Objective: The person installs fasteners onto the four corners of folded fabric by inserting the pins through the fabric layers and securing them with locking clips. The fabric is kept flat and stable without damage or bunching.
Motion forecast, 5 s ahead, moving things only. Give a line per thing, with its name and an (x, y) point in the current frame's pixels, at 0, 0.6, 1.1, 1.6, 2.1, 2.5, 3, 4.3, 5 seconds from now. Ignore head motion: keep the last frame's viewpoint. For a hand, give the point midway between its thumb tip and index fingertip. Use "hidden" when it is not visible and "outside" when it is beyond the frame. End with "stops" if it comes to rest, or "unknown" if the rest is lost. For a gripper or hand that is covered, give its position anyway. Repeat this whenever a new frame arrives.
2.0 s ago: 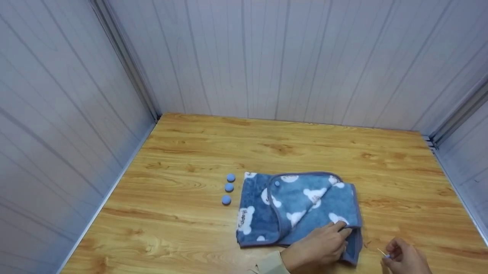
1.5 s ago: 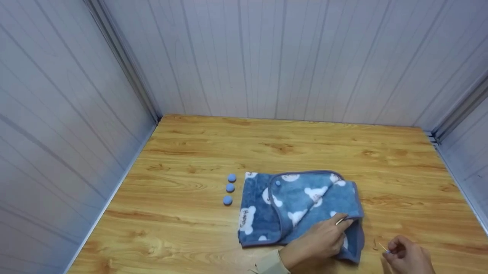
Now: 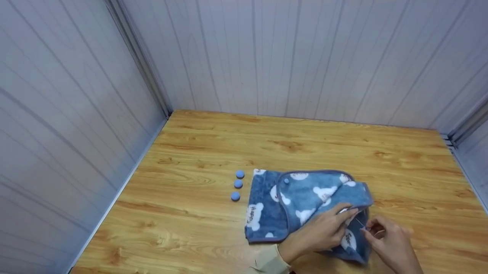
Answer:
left hand: (351, 215) (353, 219) (353, 218) (353, 223) (346, 221) (323, 212) (293, 201) (240, 193) (236, 200)
right hand: (362, 228) (356, 223) (353, 218) (352, 213) (352, 215) stops

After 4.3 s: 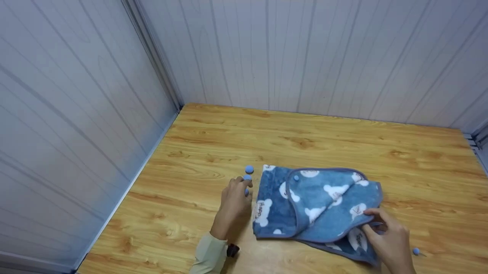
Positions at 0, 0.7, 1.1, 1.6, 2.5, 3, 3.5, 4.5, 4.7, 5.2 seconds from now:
round blue locking clip: (246, 192) (248, 194) (250, 195) (262, 193) (281, 196) (292, 196) (305, 200) (332, 206) (336, 207) (343, 211)
left hand: (249, 188) (245, 196) (249, 192) (261, 191) (282, 195) (295, 197) (308, 201) (334, 207) (338, 209) (344, 211)

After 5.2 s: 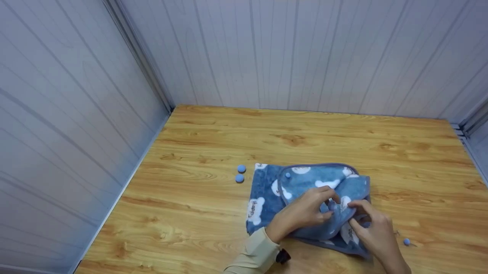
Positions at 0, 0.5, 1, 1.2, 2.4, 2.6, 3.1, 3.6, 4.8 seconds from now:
left hand: (334, 206) (336, 209) (337, 211) (341, 216) (314, 195) (307, 189) (289, 180) (283, 181) (329, 213)
right hand: (346, 209) (347, 209) (345, 209) (345, 208) (340, 183) (331, 176) (314, 171) (307, 178) (340, 188)

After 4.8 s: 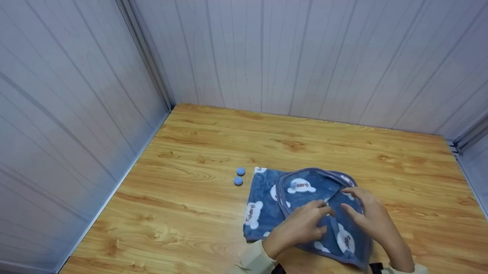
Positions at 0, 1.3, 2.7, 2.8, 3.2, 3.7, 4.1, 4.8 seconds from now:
blue-headed fastener pin: (402, 254) (402, 254) (390, 250) (390, 250) (390, 250) (389, 248) stops
left hand: (329, 221) outside (348, 263) (350, 260) (355, 249) (352, 235) (350, 231) (343, 217)
right hand: (340, 197) (386, 239) (386, 250) (386, 250) (385, 249) (386, 246) (386, 245) (386, 241)

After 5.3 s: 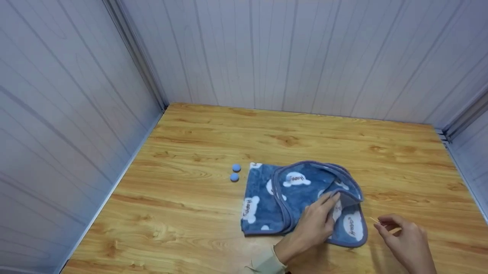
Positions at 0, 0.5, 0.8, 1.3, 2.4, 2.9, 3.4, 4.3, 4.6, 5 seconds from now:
blue-headed fastener pin: (378, 224) (361, 210) (351, 205) (340, 199) hidden hidden hidden hidden hidden hidden
left hand: (334, 201) (329, 196) (327, 195) (327, 193) (338, 203) (333, 200) (312, 195) (270, 180) (261, 178) (255, 178)
right hand: (374, 221) (359, 209) (349, 204) (336, 199) (336, 192) (338, 198) (338, 199) (341, 201) stops

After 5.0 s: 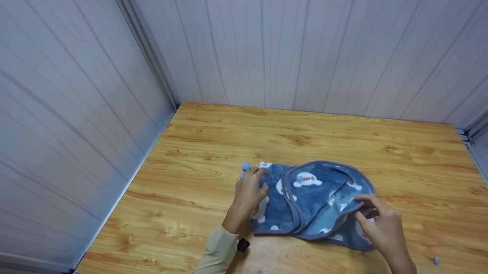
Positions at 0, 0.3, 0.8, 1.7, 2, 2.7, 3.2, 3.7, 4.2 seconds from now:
round blue locking clip: (242, 175) hidden hidden (248, 178) (247, 180) (251, 177) (260, 176) (272, 179) (282, 183)
left hand: (265, 177) (259, 175) (253, 174) (246, 179) (245, 180) (250, 176) (260, 176) (271, 179) (282, 182)

